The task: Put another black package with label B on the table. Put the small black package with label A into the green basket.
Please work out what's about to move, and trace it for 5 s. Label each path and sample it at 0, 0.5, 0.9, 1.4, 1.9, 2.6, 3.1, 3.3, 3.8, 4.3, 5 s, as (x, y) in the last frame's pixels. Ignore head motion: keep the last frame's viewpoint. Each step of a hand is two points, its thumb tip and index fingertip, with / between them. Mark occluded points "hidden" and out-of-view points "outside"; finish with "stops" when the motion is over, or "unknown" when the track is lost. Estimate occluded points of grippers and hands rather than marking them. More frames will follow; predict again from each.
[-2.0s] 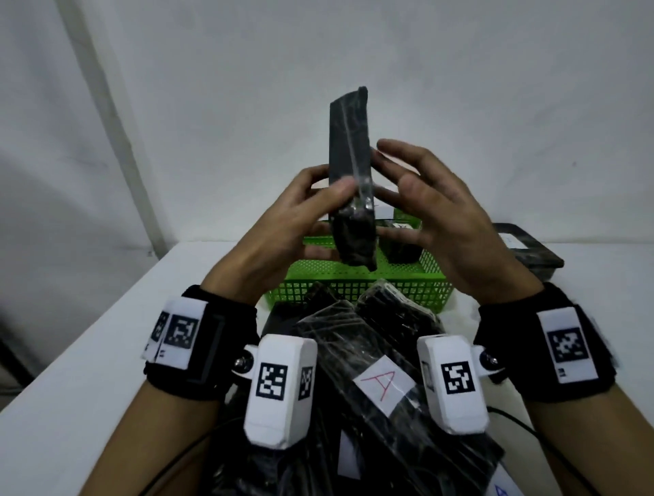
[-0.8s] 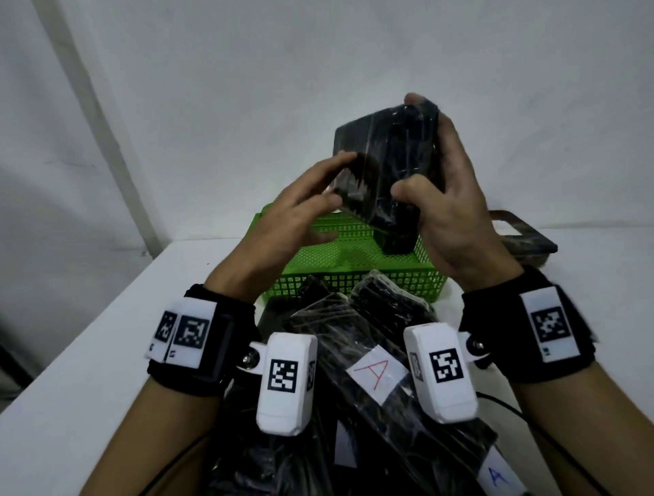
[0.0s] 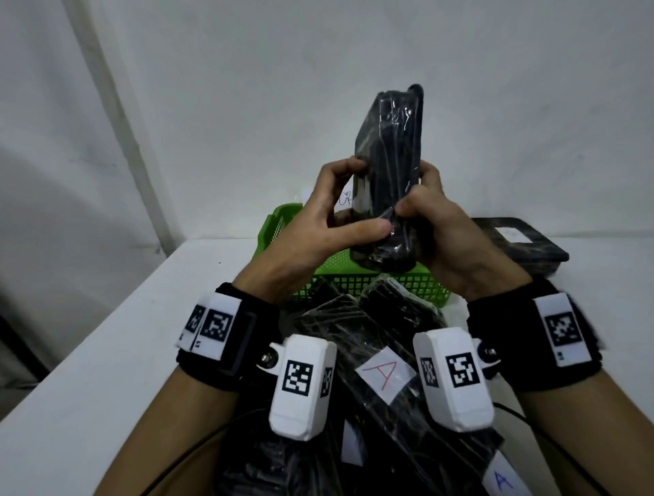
flat black package with label B: (388, 176) (357, 175) (365, 187) (482, 151) (635, 213) (581, 240) stops
small black package with label A: (401, 306) (401, 306) (401, 306) (401, 306) (401, 306) (401, 306) (401, 306) (401, 306) (389, 264) (384, 214) (365, 210)
left hand: (386, 222)/(367, 168) (349, 178)/(334, 140) (367, 189)/(335, 157) (441, 141)/(430, 125) (599, 216)/(591, 211) (558, 267)/(547, 260) (491, 200)/(493, 202) (388, 224)/(388, 226) (376, 248)/(368, 250) (364, 216)/(353, 195) (349, 212)/(336, 187)
right hand: (393, 208)/(388, 159) (369, 250)/(365, 154) (359, 249)/(367, 168) (458, 219)/(463, 148) (618, 233)/(628, 214) (573, 268)/(572, 245) (509, 200)/(500, 201) (409, 263)/(402, 248) (392, 285)/(381, 243) (392, 217)/(388, 190) (368, 212)/(374, 196)

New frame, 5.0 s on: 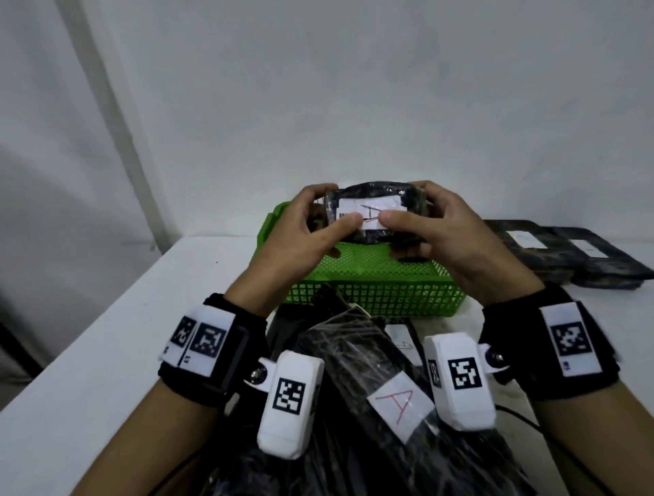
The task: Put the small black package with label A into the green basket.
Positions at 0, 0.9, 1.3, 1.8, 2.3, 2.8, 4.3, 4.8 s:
small black package with label A: (375, 213) (389, 228) (392, 203) (401, 231) (393, 220) (387, 211) (386, 210) (398, 213)
left hand: (357, 215)/(342, 187) (360, 213)/(357, 208) (361, 199)/(351, 187) (379, 225)/(368, 198) (374, 217)/(369, 179) (366, 227)/(352, 191) (361, 198)/(366, 198) (388, 237)/(376, 190)
right hand: (378, 216)/(385, 197) (390, 201)/(396, 202) (398, 189)/(414, 177) (394, 219)/(408, 185) (396, 205)/(397, 202) (382, 218)/(394, 192) (385, 231)/(387, 189) (392, 217)/(400, 183)

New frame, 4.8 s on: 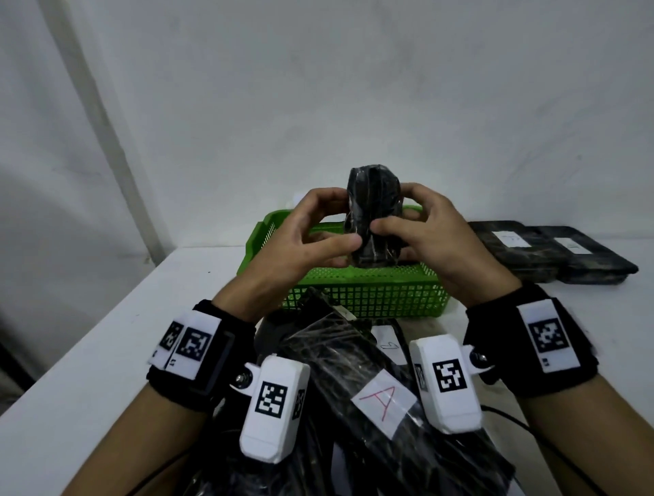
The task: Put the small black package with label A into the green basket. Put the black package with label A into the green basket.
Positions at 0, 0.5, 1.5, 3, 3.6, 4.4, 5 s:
small black package with label A: (373, 216) (366, 215) (379, 218) (404, 251) (410, 261) stops
long black package with red label A: (389, 406) (389, 406) (389, 406) hidden hidden (385, 333) (330, 198)
left hand: (363, 239)/(353, 195) (349, 240)/(355, 187) (371, 256)/(356, 186) (383, 242)/(385, 246) (374, 231)/(378, 239) (331, 294)/(335, 251) (296, 211)/(264, 183)
right hand: (370, 220)/(378, 188) (378, 192)/(390, 200) (378, 209)/(382, 170) (424, 268)/(399, 247) (396, 244)/(390, 232) (347, 281)/(353, 262) (371, 208)/(374, 184)

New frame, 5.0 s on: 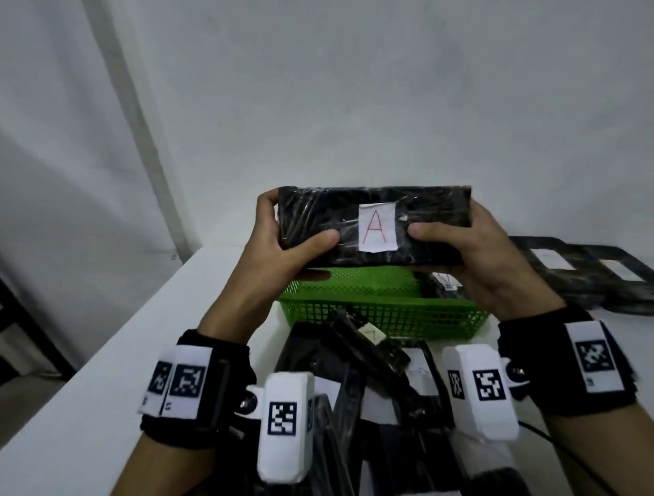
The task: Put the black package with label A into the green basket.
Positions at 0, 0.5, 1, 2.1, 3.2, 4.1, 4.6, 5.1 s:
long black package with red label A: (375, 226) (382, 223) (376, 217) (378, 219) (389, 220) (372, 219) (401, 204) (398, 207)
left hand: (334, 231)/(299, 197) (334, 218)/(318, 204) (329, 211)/(300, 205) (328, 198)/(309, 196) (333, 220)/(327, 186) (369, 217)/(372, 206) (368, 268)/(381, 197) (344, 228)/(355, 194)
right hand: (412, 231)/(413, 201) (406, 226)/(435, 202) (411, 201)/(434, 191) (416, 197)/(432, 195) (425, 212)/(447, 172) (368, 253)/(374, 174) (391, 215)/(415, 165) (418, 221)/(422, 176)

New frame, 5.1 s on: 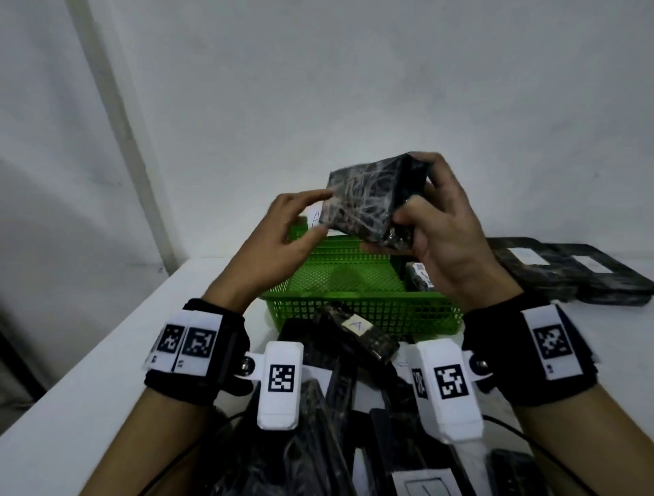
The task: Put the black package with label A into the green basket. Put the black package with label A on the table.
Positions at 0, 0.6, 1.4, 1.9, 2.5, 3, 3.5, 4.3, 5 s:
long black package with red label A: (374, 199) (383, 216) (356, 205) (333, 237) (340, 263) stops
large black box package with label A: (312, 376) (312, 376) (312, 376) (312, 376) (312, 376) (312, 376) (290, 439) (251, 258) (403, 174)
slim black wrapped package: (325, 440) (325, 440) (325, 440) (325, 440) (325, 440) (325, 440) (363, 440) (324, 425) (324, 425)
left hand: (326, 226)/(335, 193) (371, 265)/(366, 196) (300, 194)/(306, 175) (279, 244)/(276, 245) (288, 238)/(284, 237) (299, 323)/(278, 300) (301, 382)/(281, 368) (228, 197)/(201, 193) (326, 175)/(309, 166)
right hand: (392, 212)/(394, 170) (377, 213)/(393, 165) (358, 256)/(355, 175) (336, 253)/(317, 223) (312, 248)/(315, 233) (299, 395)/(291, 366) (324, 437)/(309, 392) (312, 253)/(299, 314) (470, 139)/(465, 149)

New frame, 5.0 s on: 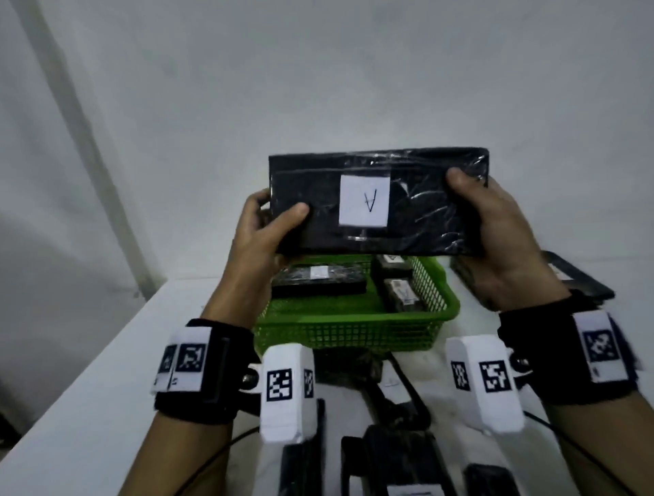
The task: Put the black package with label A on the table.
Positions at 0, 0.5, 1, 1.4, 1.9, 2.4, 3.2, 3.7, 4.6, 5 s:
large black box package with label A: (378, 202) (384, 223) (368, 224) (381, 209) (385, 217) (377, 232) (370, 213) (366, 219) (417, 194) (415, 215)
left hand: (304, 208)/(287, 196) (324, 227)/(314, 202) (311, 226)/(286, 208) (302, 200)/(309, 207) (328, 233)/(302, 199) (314, 221)/(292, 206) (316, 227)/(286, 205) (304, 212)/(275, 193) (341, 242)/(336, 227) (345, 216)/(367, 233)
right hand: (437, 176)/(435, 177) (429, 223)/(445, 185) (421, 213)/(435, 206) (466, 197)/(486, 188) (432, 228)/(458, 169) (436, 215)/(446, 170) (432, 215)/(422, 206) (413, 241)/(434, 192) (550, 153)/(447, 181) (457, 189)/(456, 202)

